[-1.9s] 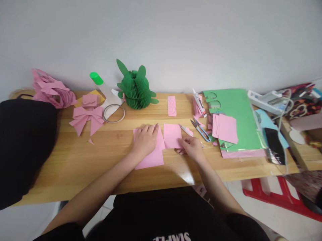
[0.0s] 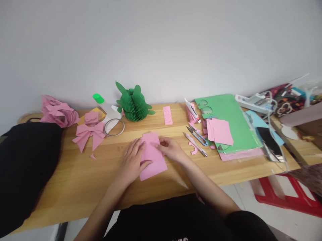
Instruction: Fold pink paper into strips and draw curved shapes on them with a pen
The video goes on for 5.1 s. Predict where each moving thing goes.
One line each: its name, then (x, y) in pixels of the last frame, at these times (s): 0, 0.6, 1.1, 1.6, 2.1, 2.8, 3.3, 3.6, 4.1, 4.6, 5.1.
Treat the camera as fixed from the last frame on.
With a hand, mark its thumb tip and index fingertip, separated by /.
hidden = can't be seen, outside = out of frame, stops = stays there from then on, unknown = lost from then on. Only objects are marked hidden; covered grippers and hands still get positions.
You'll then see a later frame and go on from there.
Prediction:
small pink paper square: (151, 144) (221, 130) stops
pink paper sheet: (153, 163) (151, 158) (147, 145) (153, 153) hidden hidden hidden hidden hidden hidden hidden
left hand: (150, 159)/(146, 143) (145, 169)/(140, 141) (149, 154)/(148, 149) (145, 146)/(145, 124) (139, 120)/(124, 94) (147, 133)/(144, 120) (147, 139)/(142, 125) (147, 140)/(142, 128) (148, 141)/(141, 130) (149, 144)/(144, 132) (131, 129)/(132, 136)
right hand: (154, 145)/(155, 145) (226, 128)/(235, 128) (173, 135)/(165, 130) (157, 134)/(158, 138) (173, 124)/(155, 100) (170, 118)/(167, 125) (178, 118)/(175, 122) (177, 118)/(176, 124) (179, 118)/(176, 128) (181, 118)/(179, 127) (181, 119)/(180, 135)

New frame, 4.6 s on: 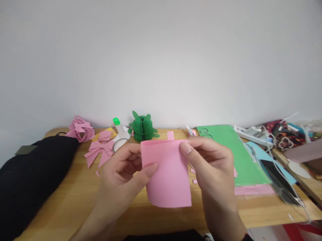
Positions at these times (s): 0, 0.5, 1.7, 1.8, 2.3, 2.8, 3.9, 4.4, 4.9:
pink paper sheet: (167, 173) (167, 176) (160, 164) (158, 165) (161, 167) (161, 166) (159, 165) (162, 174) (161, 175)
left hand: (157, 161)/(155, 152) (146, 149)/(146, 154) (163, 154)/(160, 151) (163, 157)/(159, 155) (156, 158)/(153, 161) (154, 157)/(153, 161) (157, 152)/(157, 155) (158, 159)/(161, 163) (161, 161)/(160, 164)
right hand: (180, 144)/(179, 151) (180, 145)/(180, 157) (173, 148)/(171, 155) (170, 153)/(170, 160) (177, 158)/(177, 164) (177, 160)/(175, 165) (172, 153)/(171, 151) (165, 160)/(164, 163) (183, 154)/(184, 158)

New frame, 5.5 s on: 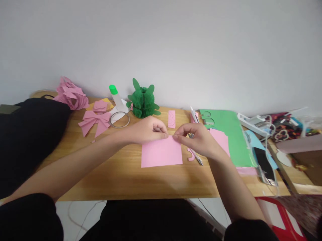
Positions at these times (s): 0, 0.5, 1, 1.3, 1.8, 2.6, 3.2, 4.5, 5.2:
pink paper sheet: (162, 151) (174, 149) (172, 149) (169, 133) (159, 142) (157, 148) (142, 155) (146, 147) (157, 146)
left hand: (168, 137)/(167, 140) (146, 134)/(144, 137) (153, 134)/(150, 139) (157, 140)/(157, 136) (158, 138)/(155, 142) (163, 137)/(160, 140) (149, 144)/(143, 149) (132, 141)/(131, 137) (147, 141)/(152, 135)
right hand: (174, 136)/(176, 142) (183, 138)/(187, 142) (183, 138)/(186, 141) (183, 132)/(184, 138) (162, 144)/(161, 131) (163, 143)/(160, 131) (162, 136)/(156, 138) (156, 144)/(158, 135) (167, 136)/(170, 144)

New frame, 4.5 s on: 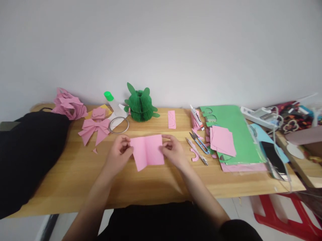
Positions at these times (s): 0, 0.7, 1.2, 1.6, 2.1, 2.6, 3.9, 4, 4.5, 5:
pink paper sheet: (147, 151) (158, 149) (159, 149) (159, 148) (151, 147) (152, 150) (150, 146) (150, 147) (151, 145) (150, 149)
pink paper half-sheet square: hidden hidden hidden hidden (165, 149) (165, 146) (167, 143) (166, 144) (169, 143) (224, 139)
left hand: (132, 146)/(131, 142) (148, 144)/(153, 138) (148, 144)/(153, 137) (148, 144)/(153, 137) (150, 147)/(152, 144) (155, 147)/(153, 142) (153, 149)/(156, 144) (153, 149)/(156, 144) (153, 150)/(155, 144) (150, 177)/(155, 153)
right hand: (157, 147)/(159, 138) (168, 137)/(171, 146) (169, 140)/(171, 147) (167, 139)/(169, 146) (168, 143)/(171, 149) (168, 137)/(172, 148) (170, 141)/(173, 149) (169, 143)/(172, 151) (173, 146)/(175, 155) (230, 141)/(233, 149)

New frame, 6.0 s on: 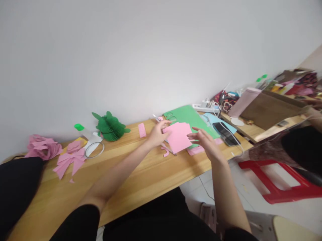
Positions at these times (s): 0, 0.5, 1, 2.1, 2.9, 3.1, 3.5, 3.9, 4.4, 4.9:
stack of pink paper squares: (181, 135) (183, 131) (181, 131) (131, 175) (132, 162) (134, 160) (135, 161) (129, 145) (127, 145) (117, 143)
left hand: (170, 131)/(170, 125) (177, 131)/(175, 129) (177, 128)/(176, 128) (128, 169)/(127, 168) (132, 164)/(131, 159) (132, 164)/(133, 161) (134, 164)/(133, 160) (130, 150)/(130, 148) (128, 146)/(130, 146) (117, 144)/(118, 145)
right hand: (194, 131)/(191, 128) (189, 133)/(191, 129) (189, 132)/(189, 131) (133, 166)/(135, 165) (135, 160)/(134, 157) (135, 161)/(134, 159) (136, 164)/(136, 156) (130, 150)/(133, 146) (132, 144)/(138, 147) (143, 143)/(145, 144)

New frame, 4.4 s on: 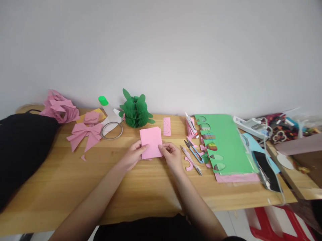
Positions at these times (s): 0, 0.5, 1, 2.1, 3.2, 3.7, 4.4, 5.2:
stack of pink paper squares: (151, 143) (140, 135) (150, 144) (148, 143) (125, 147) stops
small bunch of pink paper squares: hidden (162, 144) (164, 140) (164, 140) (155, 145) (154, 143) (152, 144) (155, 159)
left hand: (153, 146)/(151, 142) (141, 138)/(139, 137) (153, 146)/(150, 146) (147, 144)/(145, 144) (145, 155)/(147, 146) (144, 152)/(145, 144) (143, 149)/(146, 143) (148, 160)/(151, 156)
right hand: (158, 145)/(160, 148) (167, 145)/(168, 147) (161, 144)/(162, 149) (164, 143)/(162, 148) (158, 141)/(159, 139) (160, 146)/(160, 145) (155, 144)/(155, 142) (161, 160)/(160, 156)

